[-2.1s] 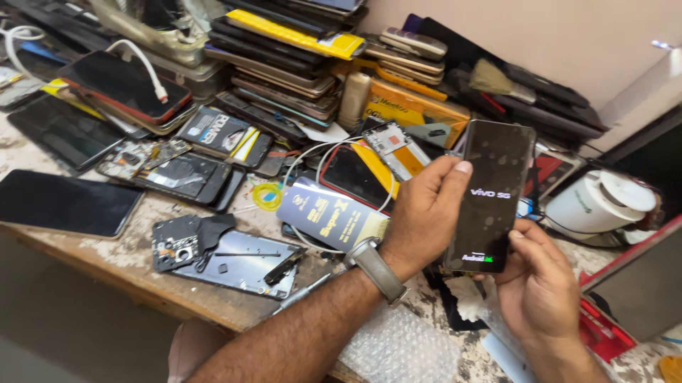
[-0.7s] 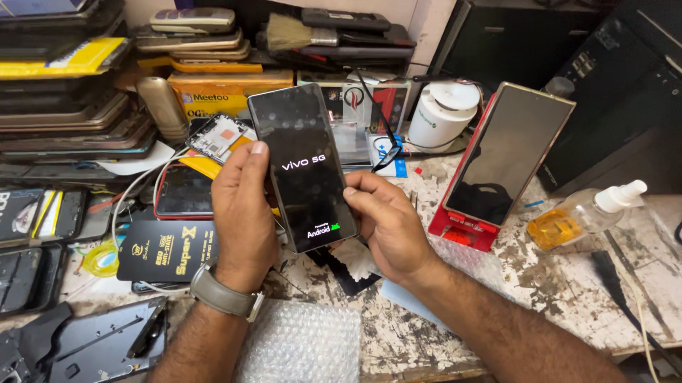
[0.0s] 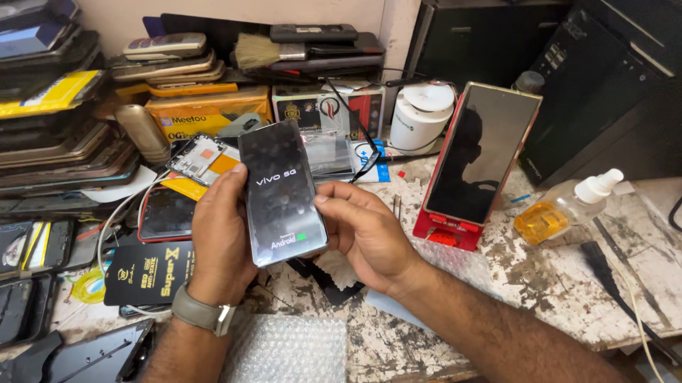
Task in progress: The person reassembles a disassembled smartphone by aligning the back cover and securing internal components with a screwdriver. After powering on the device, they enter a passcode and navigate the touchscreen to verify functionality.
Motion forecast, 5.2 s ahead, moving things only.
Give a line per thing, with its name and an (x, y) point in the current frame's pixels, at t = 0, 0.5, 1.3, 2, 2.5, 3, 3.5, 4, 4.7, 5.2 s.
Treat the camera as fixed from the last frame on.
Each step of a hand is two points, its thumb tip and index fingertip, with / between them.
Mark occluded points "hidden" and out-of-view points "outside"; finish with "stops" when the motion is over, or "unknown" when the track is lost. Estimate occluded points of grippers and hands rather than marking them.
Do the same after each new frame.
black Vivo smartphone: (280, 191) (288, 188) (271, 176) stops
left hand: (236, 166)/(253, 168) (243, 170)/(264, 170) (222, 162)/(256, 166) stops

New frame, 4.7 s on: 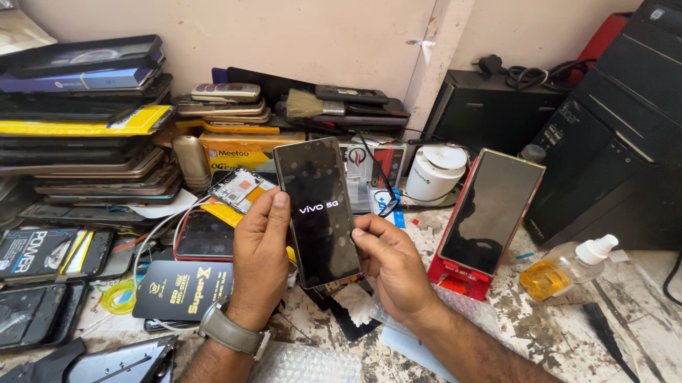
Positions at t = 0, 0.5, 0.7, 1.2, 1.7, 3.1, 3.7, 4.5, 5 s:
left hand: (282, 197)/(306, 197) (281, 196)/(305, 197) (282, 196)/(306, 197) (282, 196)/(306, 198) (281, 196)/(305, 197) (282, 197)/(304, 197) (281, 198)/(292, 188) (275, 197)/(298, 191) (279, 197)/(304, 196)

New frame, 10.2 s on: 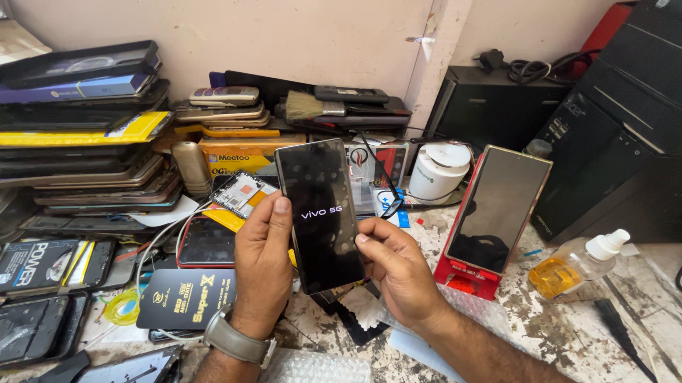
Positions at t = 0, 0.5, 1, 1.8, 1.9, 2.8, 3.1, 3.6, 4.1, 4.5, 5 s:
black Vivo smartphone: (321, 215) (320, 216) (319, 216) (318, 216) (321, 217) (338, 224) (337, 219) (337, 221) (327, 226) stops
left hand: (283, 202)/(307, 193) (283, 201)/(307, 192) (282, 202)/(308, 192) (280, 202)/(309, 202) (284, 201)/(310, 201) (312, 215)/(327, 199) (322, 236)/(324, 196) (335, 238)/(326, 200) (331, 226)/(316, 207) (309, 219)/(318, 208) (297, 215)/(313, 208)
right hand: (363, 237)/(348, 239) (363, 237)/(347, 239) (362, 237)/(347, 240) (363, 234)/(343, 235) (357, 238)/(337, 234) (374, 220)/(341, 225) (355, 251)/(342, 225) (347, 255)/(342, 227) (344, 254)/(331, 231) (352, 242)/(334, 229) (350, 251)/(331, 232)

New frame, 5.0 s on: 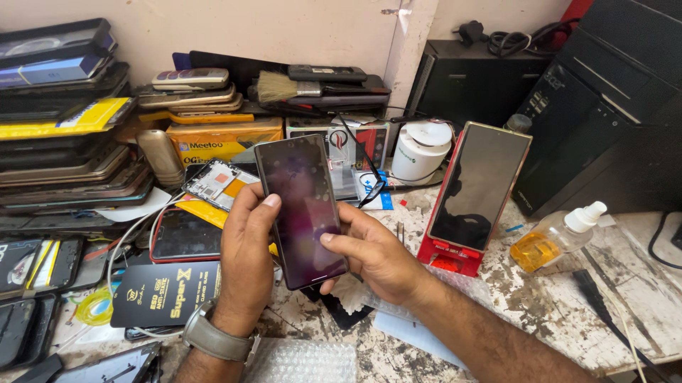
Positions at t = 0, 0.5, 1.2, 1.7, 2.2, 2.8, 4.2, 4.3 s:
black Vivo smartphone: (302, 211) (305, 204) (309, 199) (306, 198) (292, 192) (277, 188) (293, 193) (293, 193)
left hand: (270, 200)/(287, 192) (262, 196)/(283, 183) (269, 189)/(291, 203) (267, 192)/(291, 203) (250, 186)/(271, 201) (234, 189)/(259, 201) (251, 186)/(276, 198) (251, 186)/(275, 198)
right hand: (327, 234)/(309, 216) (349, 208)/(315, 211) (356, 200)/(325, 196) (352, 202)/(323, 200) (350, 201)/(335, 188) (315, 252)/(326, 175) (340, 223)/(331, 181) (340, 222)/(332, 182)

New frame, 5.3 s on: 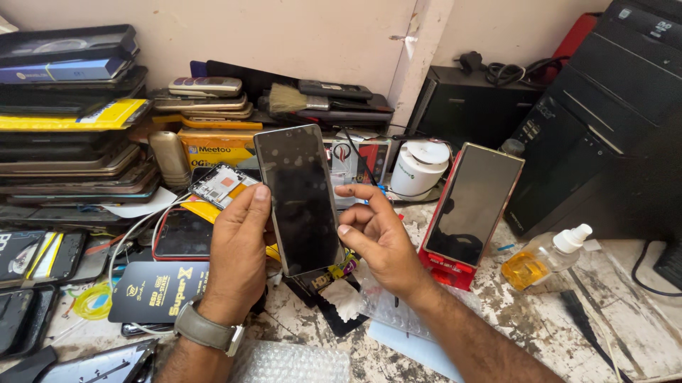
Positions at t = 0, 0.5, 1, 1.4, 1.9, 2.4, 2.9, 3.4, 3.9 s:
black Vivo smartphone: (298, 200) (298, 200) (273, 191) (267, 191) (299, 201) (281, 194) (269, 193) stops
left hand: (261, 189)/(290, 196) (260, 190)/(289, 196) (234, 185)/(263, 186) (227, 186)/(255, 186) (261, 192)/(288, 194) (242, 188)/(271, 192) (231, 186)/(260, 191) stops
right hand: (342, 231)/(338, 191) (342, 229)/(336, 192) (320, 250)/(321, 198) (316, 259)/(301, 219) (339, 227)/(333, 187) (340, 227)/(336, 191) (313, 266)/(303, 229) (314, 268)/(298, 239) (311, 269)/(295, 238)

